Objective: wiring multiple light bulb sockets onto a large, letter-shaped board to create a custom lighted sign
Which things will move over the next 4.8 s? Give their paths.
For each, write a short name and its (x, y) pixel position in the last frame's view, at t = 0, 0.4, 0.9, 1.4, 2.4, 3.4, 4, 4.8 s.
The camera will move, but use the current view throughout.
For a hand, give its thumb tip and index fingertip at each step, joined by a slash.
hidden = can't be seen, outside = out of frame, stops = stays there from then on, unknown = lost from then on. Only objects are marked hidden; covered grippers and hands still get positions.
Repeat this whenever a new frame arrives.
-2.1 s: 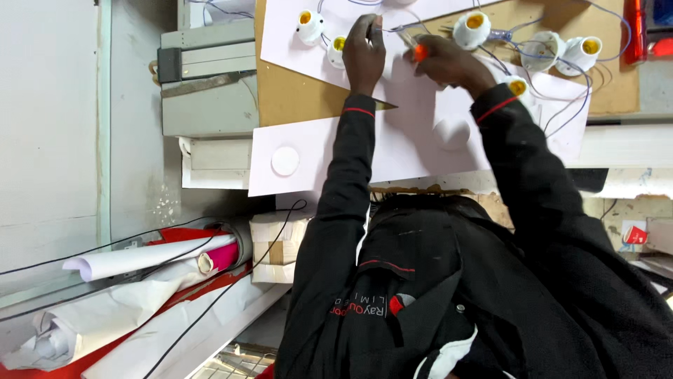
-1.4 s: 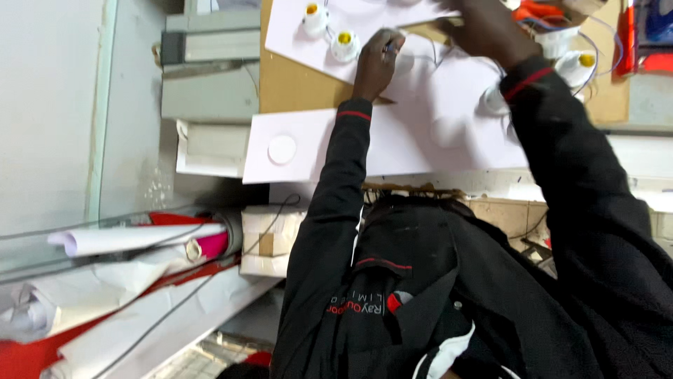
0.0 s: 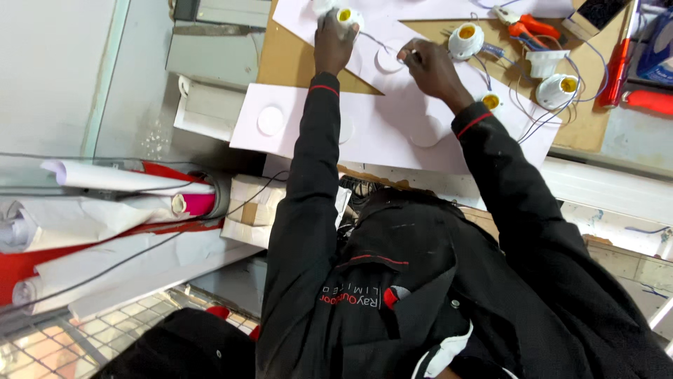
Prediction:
white bulb socket: (347, 20) (368, 30) (380, 51) (383, 59) (394, 65) (375, 50) (376, 28) (378, 23)
blue and brown wire pair: (414, 52) (396, 48) (402, 53) (406, 65) (412, 71) (392, 48) (393, 22) (400, 43)
left hand: (355, 27)/(337, 8) (372, 40)/(359, 25) (389, 65)/(363, 40) (386, 76)/(375, 61) (401, 84)/(394, 45) (385, 47)/(382, 44) (380, 15)/(378, 13) (387, 20)/(390, 18)
right hand: (405, 54)/(401, 62) (395, 61)/(401, 58) (403, 54)/(399, 53) (406, 65)/(399, 68) (410, 68)/(413, 62) (388, 45)/(389, 46) (395, 25)/(394, 25) (388, 19)/(394, 17)

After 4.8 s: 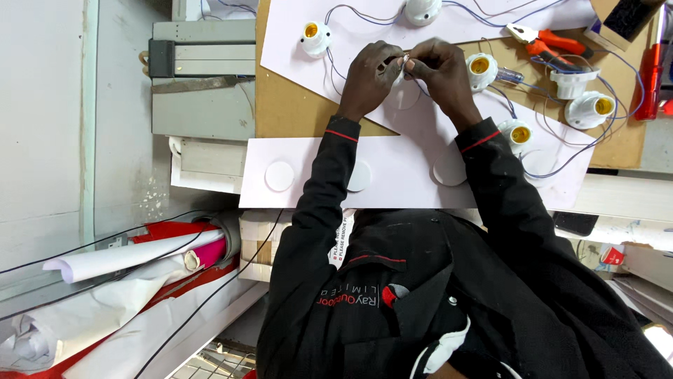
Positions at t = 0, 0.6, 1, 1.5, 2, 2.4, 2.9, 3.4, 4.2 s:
blue and brown wire pair: (419, 84) (413, 81) (412, 81) (420, 91) (417, 89) (415, 92) (409, 69) (418, 82) (415, 93)
left hand: (401, 61)/(403, 57) (399, 66)/(401, 64) (404, 70)/(404, 69) (405, 69)/(405, 72) (406, 68)/(406, 69) (406, 71)/(404, 69) (403, 71)/(402, 70) (401, 63)/(403, 58) (390, 78)/(388, 76)
right hand: (402, 61)/(409, 58) (405, 59)/(402, 58) (407, 57)/(408, 64) (413, 57)/(411, 58) (419, 63)/(420, 74) (420, 63)/(413, 67) (411, 65)/(419, 68) (417, 56)/(417, 59) (414, 69)/(409, 74)

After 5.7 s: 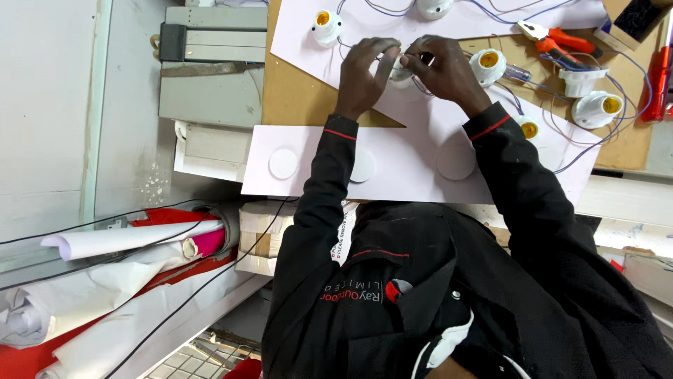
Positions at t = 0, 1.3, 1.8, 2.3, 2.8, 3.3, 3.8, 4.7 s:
blue and brown wire pair: (420, 85) (421, 77) (419, 76) (418, 80) (417, 81) (416, 81) (419, 84) (439, 89)
right hand: (399, 58)/(407, 65) (406, 51)/(411, 43) (410, 49)/(407, 46) (410, 49)/(411, 51) (415, 49)/(412, 49) (414, 53)/(415, 64) (417, 53)/(416, 55) (478, 55)/(467, 52)

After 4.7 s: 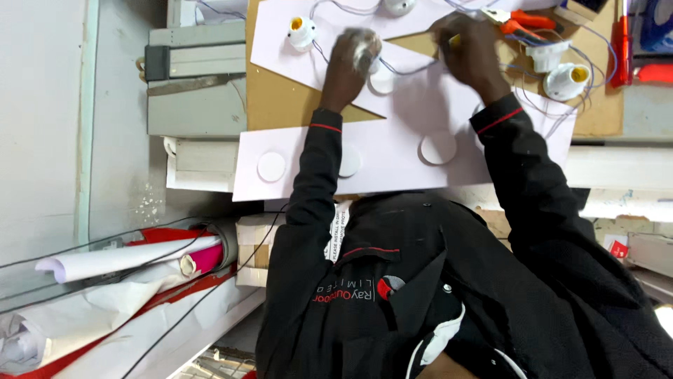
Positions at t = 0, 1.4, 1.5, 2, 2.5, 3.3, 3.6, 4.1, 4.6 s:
white bulb socket: (366, 55) (385, 49) (382, 52) (381, 53) (387, 54) (380, 54) stops
white bulb socket: (453, 44) (483, 42) (479, 41) (460, 58) (460, 51) stops
clear blue-handled screwdriver: hidden hidden hidden (502, 32) (448, 28) (392, 7) (392, 3) (392, 15) (387, 14)
blue and brown wire pair: (410, 72) (427, 61) (424, 64) (415, 72) (416, 71) (404, 74) stops
left hand: (373, 45)/(373, 38) (374, 51)/(375, 44) (371, 54)/(374, 41) (369, 52)/(373, 42) (381, 58)/(379, 40) (396, 70)/(374, 37) stops
right hand: (443, 36)/(432, 34) (495, 57)/(504, 45) (496, 56)/(506, 48) (502, 36)/(509, 36) (466, 12)/(456, 14) (385, 15)/(394, 12) (384, 18)/(387, 23) (376, 29)/(402, 30) (375, 24)/(384, 27)

